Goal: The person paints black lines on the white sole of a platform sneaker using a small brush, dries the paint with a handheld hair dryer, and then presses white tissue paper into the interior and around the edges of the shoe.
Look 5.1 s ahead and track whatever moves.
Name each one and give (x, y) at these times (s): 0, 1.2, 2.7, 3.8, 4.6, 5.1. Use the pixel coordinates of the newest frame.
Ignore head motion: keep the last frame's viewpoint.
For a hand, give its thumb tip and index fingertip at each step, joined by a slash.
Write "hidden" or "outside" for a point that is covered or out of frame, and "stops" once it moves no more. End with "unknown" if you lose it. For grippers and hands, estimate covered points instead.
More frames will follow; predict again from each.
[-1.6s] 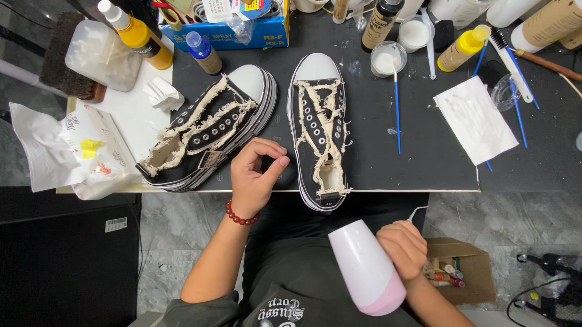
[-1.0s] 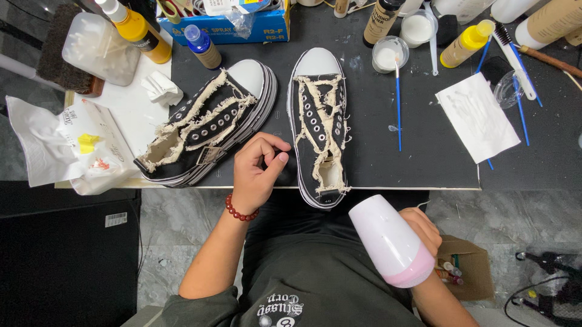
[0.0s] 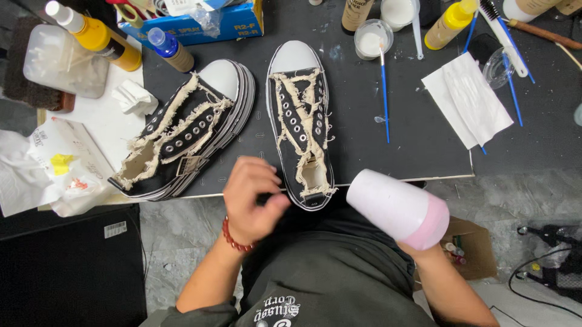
pink and white hair dryer: (398, 210) (368, 191) (380, 163) (413, 222) (437, 256) (416, 259)
black frayed platform sneaker: (301, 125) (280, 126) (300, 126) (316, 130) (340, 117) (332, 128)
left hand: (292, 192)/(277, 185) (256, 201)/(248, 201) (300, 204)/(286, 203) (353, 224)/(339, 203) (429, 181)/(395, 164) (447, 143)/(410, 138)
right hand: (386, 207)/(391, 193) (356, 196)/(355, 173) (370, 183)/(377, 161) (399, 229)/(413, 205) (425, 233)/(432, 226) (400, 242)/(410, 236)

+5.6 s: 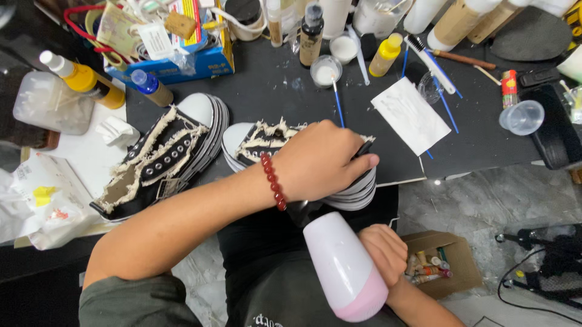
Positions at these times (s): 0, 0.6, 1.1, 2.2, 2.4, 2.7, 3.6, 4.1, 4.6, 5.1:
pink and white hair dryer: (346, 267) (385, 288) (366, 270) (355, 232) (344, 248) (345, 233) (390, 273) (358, 252) (318, 234) (418, 268)
black frayed platform sneaker: (293, 150) (283, 176) (267, 160) (261, 162) (259, 165) (257, 162) (276, 138) (299, 120) (304, 127) (290, 134)
left hand: (376, 159)/(347, 163) (332, 229)/(318, 214) (292, 233)/(288, 218) (262, 245)/(255, 231) (254, 247)/(246, 232) (248, 236)/(247, 222) (318, 177)/(310, 165) (379, 136)/(360, 135) (381, 143)/(360, 142) (342, 171)/(326, 173)
right hand: (347, 250)/(358, 238) (368, 273)/(379, 259) (346, 260)/(360, 251) (332, 239)/(344, 232) (330, 241)/(341, 235) (323, 246)/(331, 238) (366, 269)/(377, 255) (361, 238)/(373, 228) (333, 226)/(341, 214) (374, 259)/(386, 247)

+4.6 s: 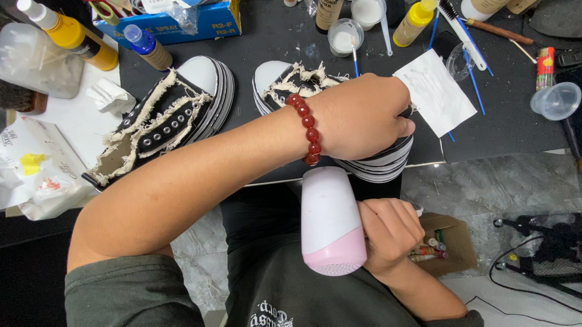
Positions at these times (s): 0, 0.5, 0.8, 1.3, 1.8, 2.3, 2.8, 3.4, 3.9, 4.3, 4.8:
pink and white hair dryer: (332, 223) (436, 261) (381, 249) (344, 238) (329, 247) (341, 231) (392, 213) (393, 215) (362, 175) (393, 225) (359, 264)
black frayed platform sneaker: (323, 104) (309, 112) (275, 150) (267, 167) (266, 167) (273, 156) (289, 140) (274, 137) (273, 143) (283, 133) (311, 129)
left hand: (411, 128)/(385, 125) (371, 159)/(350, 159) (298, 214)/(292, 206) (249, 245)/(254, 230) (261, 238)/(257, 223) (277, 212)/(273, 207) (314, 186)/(310, 183) (267, 169)/(260, 169) (260, 187)/(255, 187) (289, 167)/(284, 164) (347, 164)/(348, 162)
right hand: (348, 215)/(357, 203) (389, 250)/(403, 238) (358, 253)/(368, 242) (329, 224)/(341, 217) (321, 233)/(330, 223) (321, 221)/(334, 213) (357, 222)/(365, 202) (365, 208)/(379, 183) (349, 188)/(357, 156) (363, 226)/(371, 206) (361, 242)/(370, 231)

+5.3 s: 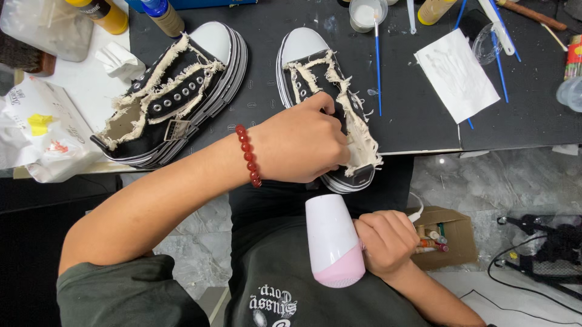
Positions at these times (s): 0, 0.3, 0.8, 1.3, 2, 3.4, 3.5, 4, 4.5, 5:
pink and white hair dryer: (335, 242) (341, 229) (335, 215) (336, 217) (329, 203) (401, 247) (395, 243) (433, 221) (494, 207) (399, 225)
black frayed platform sneaker: (329, 109) (327, 106) (327, 112) (332, 113) (332, 113) (342, 130) (340, 127) (337, 123) (339, 125) (301, 135)
left hand: (333, 166)/(335, 163) (356, 157)/(349, 148) (354, 123)/(366, 127) (248, 52)/(251, 49) (383, 297)/(396, 268) (381, 120)/(367, 108) (383, 118)/(365, 107) (379, 115)/(353, 108) (374, 115)/(401, 96) (289, 186)/(307, 184)
right hand: (353, 228)/(358, 221) (357, 224)/(366, 215) (348, 214)/(357, 206) (351, 210)/(356, 203) (357, 218)/(365, 206) (383, 224)/(400, 212) (381, 222)/(401, 209) (399, 204)/(412, 198) (438, 197)/(453, 185) (380, 214)/(382, 204)

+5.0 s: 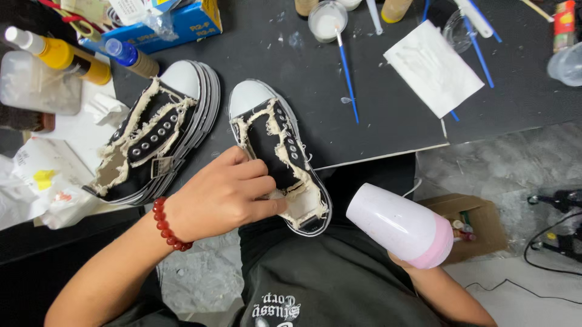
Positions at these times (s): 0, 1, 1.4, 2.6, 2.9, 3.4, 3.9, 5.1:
pink and white hair dryer: (400, 226) (365, 209) (363, 194) (551, 62) (522, 47) (532, 45) (519, 49) (519, 49)
black frayed platform sneaker: (277, 154) (254, 145) (256, 142) (264, 141) (263, 140) (260, 138) (258, 140) (269, 125)
left hand: (268, 208)/(286, 203) (274, 219)/(265, 211) (280, 219)/(274, 209) (287, 218)/(278, 200) (284, 215)/(279, 201) (284, 215)/(279, 201) (286, 223)/(279, 211) (304, 176)/(301, 177)
right hand: (384, 215)/(385, 204) (354, 208)/(352, 190) (348, 197)/(351, 179) (504, 108)/(565, 73) (499, 95)/(552, 61) (498, 103)/(551, 56) (315, 118)/(318, 103) (336, 183)/(341, 175)

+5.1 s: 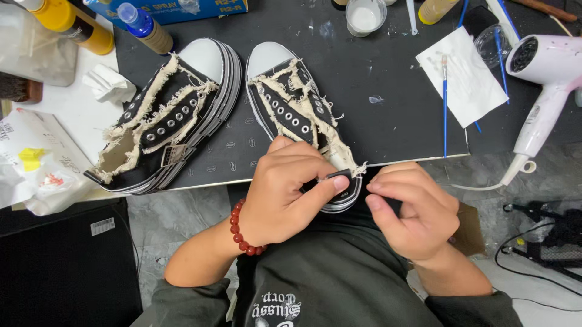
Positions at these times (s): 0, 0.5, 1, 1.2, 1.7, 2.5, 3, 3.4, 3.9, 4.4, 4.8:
black frayed platform sneaker: (300, 120) (299, 113) (297, 112) (295, 111) (293, 110) (294, 109) (293, 107) (298, 113) (303, 127) stops
left hand: (342, 184)/(336, 183) (348, 173)/(344, 175) (350, 172)/(344, 175) (348, 173)/(344, 175) (348, 172)/(341, 175) (348, 173)/(342, 175) (348, 173)/(340, 174) (356, 205)/(359, 180) (293, 237)/(293, 232) (211, 207)/(205, 212) (192, 198)/(191, 193)
right hand: (367, 191)/(378, 184) (351, 189)/(358, 182) (350, 188)/(357, 179) (349, 189)/(356, 181) (349, 188)/(359, 179) (355, 184)/(360, 178) (351, 202)/(357, 199) (373, 206)/(375, 204) (368, 227)/(376, 210) (369, 137)/(369, 132) (371, 136)/(371, 130)

